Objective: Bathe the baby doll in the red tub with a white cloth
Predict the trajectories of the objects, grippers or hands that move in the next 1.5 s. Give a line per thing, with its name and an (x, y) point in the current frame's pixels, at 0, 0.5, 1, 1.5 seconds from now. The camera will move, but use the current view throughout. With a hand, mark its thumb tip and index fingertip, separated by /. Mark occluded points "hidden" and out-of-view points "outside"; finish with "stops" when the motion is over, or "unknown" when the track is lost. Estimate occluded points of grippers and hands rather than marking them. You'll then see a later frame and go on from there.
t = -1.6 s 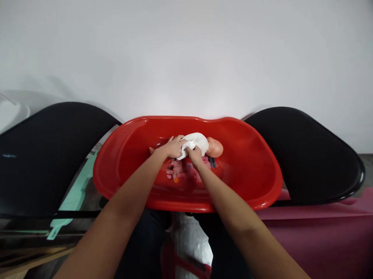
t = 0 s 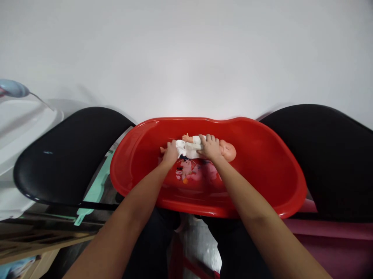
white cloth: (180, 148) (187, 146) (182, 146) (176, 146)
left hand: (175, 149)/(176, 142) (190, 152)/(186, 142) unknown

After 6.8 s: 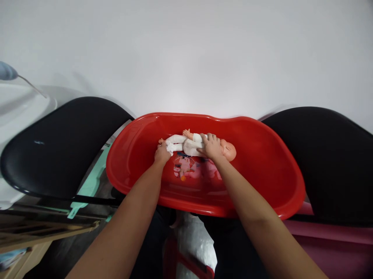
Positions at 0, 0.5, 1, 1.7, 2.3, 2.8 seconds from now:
white cloth: (169, 149) (183, 150) (166, 148) (180, 144) (180, 148) (168, 138)
left hand: (172, 152)/(168, 143) (179, 151)/(180, 145) (165, 149)/(161, 145) (179, 148)/(180, 133) (181, 152)/(180, 143) (170, 140)/(170, 132)

